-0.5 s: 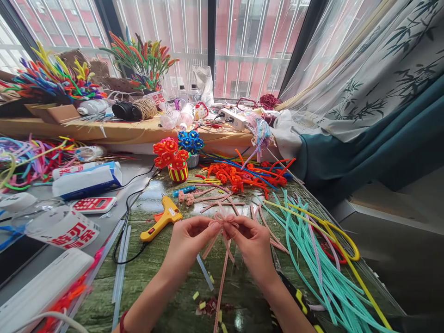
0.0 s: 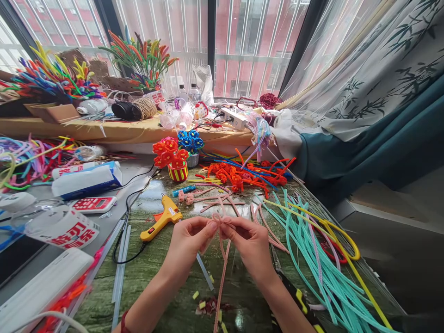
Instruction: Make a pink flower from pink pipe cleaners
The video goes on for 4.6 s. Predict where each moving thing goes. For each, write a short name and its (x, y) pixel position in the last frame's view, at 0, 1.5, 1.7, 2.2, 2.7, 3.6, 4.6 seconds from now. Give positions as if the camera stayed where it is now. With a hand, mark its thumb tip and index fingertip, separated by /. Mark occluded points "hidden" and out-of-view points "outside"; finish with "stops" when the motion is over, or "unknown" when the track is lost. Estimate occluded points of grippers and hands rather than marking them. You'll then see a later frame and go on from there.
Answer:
pink pipe cleaner flower: (219, 224) (226, 235) (226, 223) (221, 224) (225, 228) (229, 237) (224, 227)
left hand: (220, 222)/(219, 233) (215, 257)/(231, 251) (212, 226)/(221, 222) (223, 229)/(222, 230) (218, 242)/(224, 238) (221, 261)/(234, 251) (219, 233)/(225, 235)
right hand: (221, 228)/(220, 224) (224, 233)/(221, 241) (229, 223)/(227, 222) (221, 226)/(222, 228) (222, 228)/(225, 236) (228, 237)/(230, 248) (223, 228)/(224, 235)

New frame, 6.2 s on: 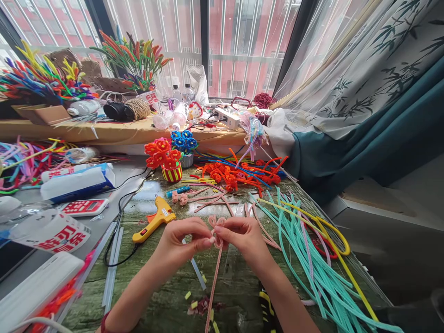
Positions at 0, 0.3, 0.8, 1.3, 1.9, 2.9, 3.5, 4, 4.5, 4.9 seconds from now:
pink pipe cleaner flower: (216, 229) (211, 240) (209, 244) (208, 265) (211, 230) (212, 231) (210, 229) (214, 226) (214, 222) (216, 223)
left hand: (211, 236)/(213, 243) (207, 232)/(207, 231) (208, 241)/(204, 245) (210, 259)/(208, 262) (202, 237)/(208, 236) (215, 235)/(208, 244) (208, 228)/(203, 237) (206, 223)/(204, 229) (210, 229)/(212, 235) (217, 238)/(216, 253)
right hand: (214, 228)/(216, 242) (203, 248)/(207, 255) (202, 251)/(211, 260) (208, 272)/(199, 277) (210, 232)/(211, 243) (212, 232)/(210, 242) (211, 233)/(211, 242) (214, 229)/(214, 229) (217, 223)/(217, 225) (216, 222)/(214, 230)

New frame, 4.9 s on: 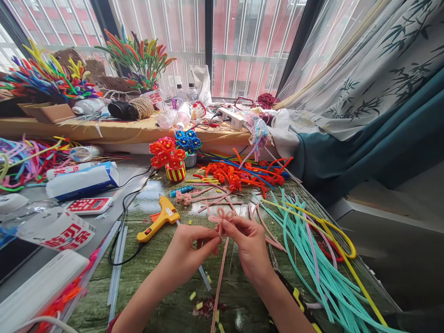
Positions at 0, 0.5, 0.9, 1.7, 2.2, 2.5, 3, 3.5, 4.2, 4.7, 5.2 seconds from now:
pink pipe cleaner flower: (223, 223) (216, 225) (215, 227) (215, 228) (215, 227) (215, 228) (215, 230) (217, 237) (223, 229) (215, 226) (216, 228)
left hand: (223, 238)/(222, 254) (217, 225)/(216, 229) (217, 224)/(214, 235) (215, 225)/(213, 235) (215, 226)/(212, 235) (216, 226)/(214, 235) (218, 231)/(218, 235) (216, 237)/(219, 242) (203, 226)/(216, 223) (219, 226)/(218, 231) (220, 226)/(219, 233)
right hand: (222, 222)/(220, 230) (219, 228)/(219, 226) (217, 230)/(217, 225) (215, 237)/(213, 232) (215, 235)/(214, 234) (215, 231)/(213, 234) (215, 235)/(216, 237) (217, 239)/(221, 251) (224, 227)/(225, 238) (218, 231)/(215, 231) (217, 232)/(217, 236)

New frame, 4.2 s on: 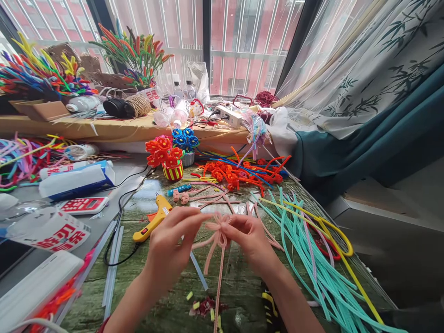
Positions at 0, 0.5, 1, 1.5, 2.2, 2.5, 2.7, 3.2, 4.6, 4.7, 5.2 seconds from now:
pink pipe cleaner flower: (219, 228) (211, 226) (212, 227) (218, 242) (213, 227) (214, 233) (213, 232) (212, 238) (213, 231) stops
left hand: (199, 226)/(212, 223) (215, 226)/(214, 230) (217, 226)/(216, 233) (211, 242)/(222, 245) (211, 225)/(210, 231) (211, 229)/(210, 236) (211, 230)/(211, 235) (210, 235)/(209, 239) (218, 245)/(213, 253) (216, 239)/(209, 248) (214, 232)/(206, 242)
right hand: (220, 227)/(221, 238) (214, 231)/(211, 231) (213, 232)/(213, 236) (217, 243)/(223, 254) (212, 230)/(213, 233) (214, 234)/(215, 248) (213, 234)/(214, 244) (211, 239)/(214, 250) (213, 233)/(213, 236) stops

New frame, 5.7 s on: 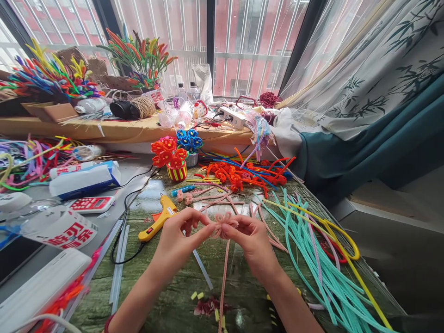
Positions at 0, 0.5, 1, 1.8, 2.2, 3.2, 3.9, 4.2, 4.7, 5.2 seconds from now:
pink pipe cleaner flower: (222, 226) (221, 224) (220, 226) (219, 230) (218, 231) (225, 249) (225, 228) (220, 228) (219, 242) (221, 251)
left hand: (218, 226)/(210, 230) (219, 226)/(216, 225) (218, 229)/(217, 233) (216, 233)/(213, 240) (217, 232)/(215, 237) (217, 251)/(225, 259) (217, 228)/(218, 233) (221, 231)/(221, 230) (218, 243)/(218, 250) (221, 252)/(221, 258)
right hand: (222, 228)/(223, 229) (222, 227)/(221, 226) (218, 229)/(216, 232) (214, 240)/(217, 240) (214, 241)/(216, 242) (220, 248)/(231, 260) (225, 229)/(226, 238) (218, 235)/(224, 242) (218, 245)/(224, 257) (219, 254)/(231, 263)

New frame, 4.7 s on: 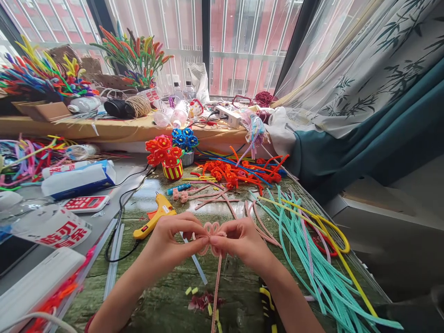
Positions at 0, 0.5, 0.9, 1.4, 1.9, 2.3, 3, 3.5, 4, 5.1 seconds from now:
pink pipe cleaner flower: (212, 238) (214, 246) (219, 248) (221, 252) (218, 222) (221, 207) (218, 211) (216, 213) (214, 213) (211, 213)
left hand: (211, 238)/(211, 246) (213, 247)/(213, 254) (209, 261)/(224, 263) (207, 283)/(230, 278) (213, 230)/(214, 234) (223, 211)/(224, 215) (218, 212)/(217, 215) (216, 210)/(216, 216) (213, 210)/(214, 217) (212, 210)/(212, 216)
right hand: (210, 240)/(216, 253) (211, 249)/(223, 258) (216, 248)/(230, 256) (219, 253)/(234, 257) (217, 220)/(217, 230) (225, 211)/(223, 212) (216, 220)/(218, 224) (218, 219)/(218, 220) (220, 221)/(217, 215) (211, 224)/(214, 223)

